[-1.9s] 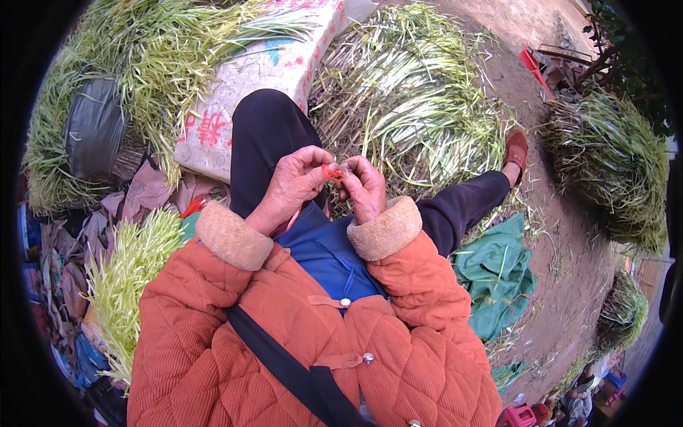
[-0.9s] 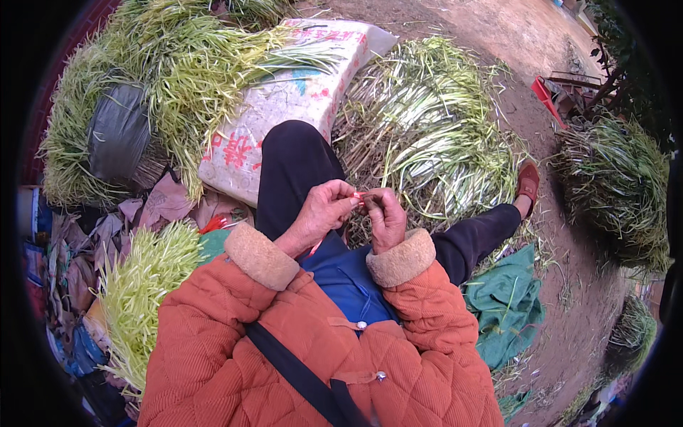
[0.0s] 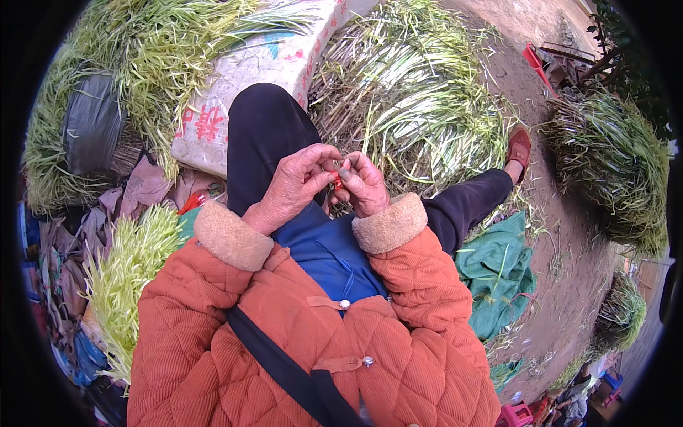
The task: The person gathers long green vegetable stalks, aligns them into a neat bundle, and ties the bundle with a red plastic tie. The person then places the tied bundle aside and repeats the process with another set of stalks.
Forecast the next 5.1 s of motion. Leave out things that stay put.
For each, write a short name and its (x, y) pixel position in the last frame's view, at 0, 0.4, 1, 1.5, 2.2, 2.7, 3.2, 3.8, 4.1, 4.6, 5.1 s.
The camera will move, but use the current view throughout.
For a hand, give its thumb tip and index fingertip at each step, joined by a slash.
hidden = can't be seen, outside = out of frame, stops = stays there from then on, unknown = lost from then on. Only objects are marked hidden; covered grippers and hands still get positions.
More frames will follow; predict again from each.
left hand: (333, 178)/(341, 164) (341, 182)/(345, 176) (327, 173)/(328, 171) (329, 173)/(330, 172) (328, 171)/(329, 169) (327, 172)/(328, 169) (329, 173)/(332, 173) (328, 168)/(327, 161) (330, 170)/(331, 165) (334, 175)/(332, 172) (333, 176)/(329, 170)

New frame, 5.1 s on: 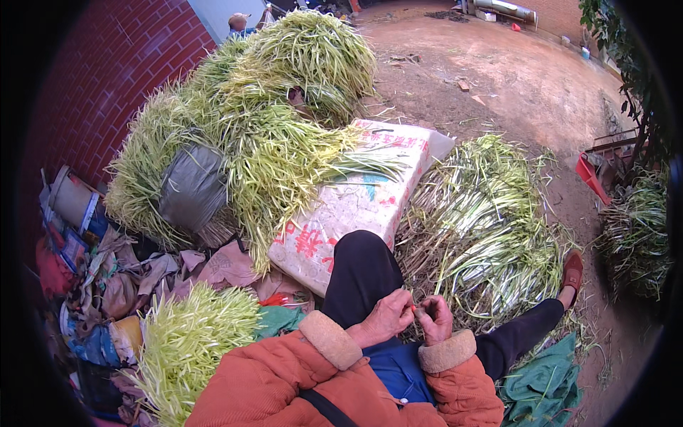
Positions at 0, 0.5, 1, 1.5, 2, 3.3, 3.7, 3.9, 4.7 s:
red plastic tie: (413, 309) (416, 309) (420, 310) (424, 311) (425, 315) (404, 321) (405, 326) (426, 327) (408, 322)
left hand: (409, 309)/(407, 305) (408, 303)/(406, 302) (418, 308)/(420, 307) (419, 309)/(422, 310) (420, 314)/(422, 313) (397, 295)/(403, 287) (396, 306)/(399, 296) (409, 330)/(411, 321) (395, 301)/(396, 300)
right hand: (415, 312)/(424, 305) (424, 310)/(435, 305) (423, 311)/(430, 307) (429, 309)/(436, 303) (431, 307)/(441, 303) (405, 337)/(411, 333) (424, 345)/(423, 338) (443, 332)/(444, 327) (416, 343)/(417, 342)

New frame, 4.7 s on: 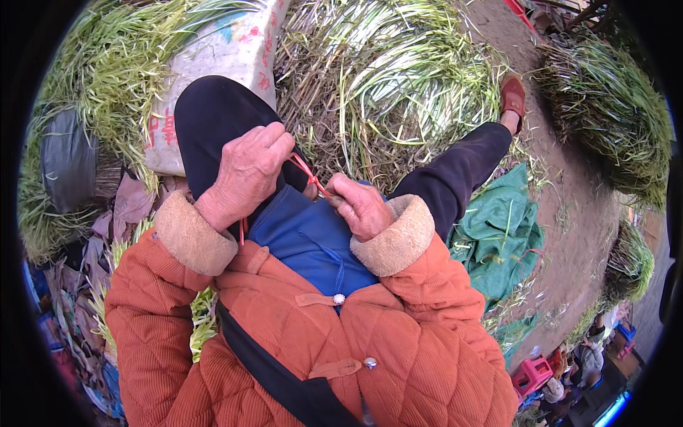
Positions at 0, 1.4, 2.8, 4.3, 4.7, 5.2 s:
red plastic tie: (309, 176) (333, 165) (439, 177) (407, 156) (338, 154) (350, 157)
knotted red plastic strip: hidden hidden (278, 118) (221, 193) stops
left hand: (282, 153)/(280, 151) (238, 147)/(231, 143) (208, 105)/(235, 104) (348, 175)/(360, 160) (334, 157)/(345, 151) (343, 152)/(348, 166)
right hand: (332, 202)/(333, 199) (403, 183)/(405, 179) (438, 178)/(439, 171) (370, 167)/(361, 168) (370, 186)/(372, 183) (378, 156)/(385, 128)

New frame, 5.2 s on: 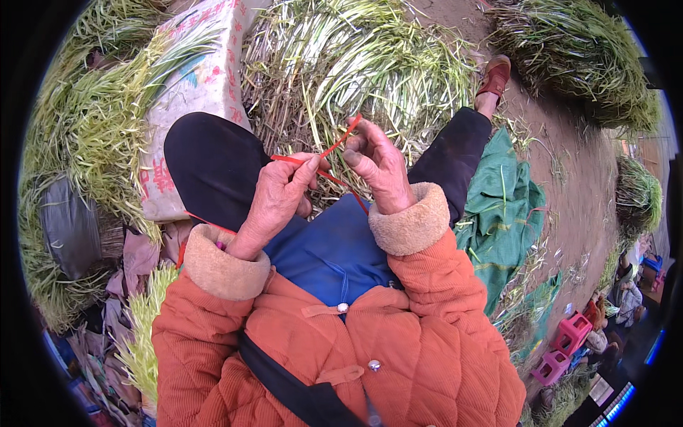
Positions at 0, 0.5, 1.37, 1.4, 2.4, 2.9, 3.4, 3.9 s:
red plastic tie: (323, 160) (275, 150) (313, 207) (313, 208) (337, 184) (346, 191) (343, 202) (342, 206)
left hand: (315, 157)/(325, 169) (270, 141)/(281, 134) (312, 189)/(321, 188) (312, 189)/(320, 188) (331, 175)/(329, 167) (330, 177)/(329, 174) (327, 177)/(328, 183) (329, 196)/(333, 193)
right hand: (347, 151)/(349, 125) (297, 201)/(288, 184) (323, 191)/(323, 182) (325, 189)/(327, 181) (335, 189)/(331, 179) (337, 178)/(340, 173) (339, 174)/(342, 173) (338, 178)/(338, 180)

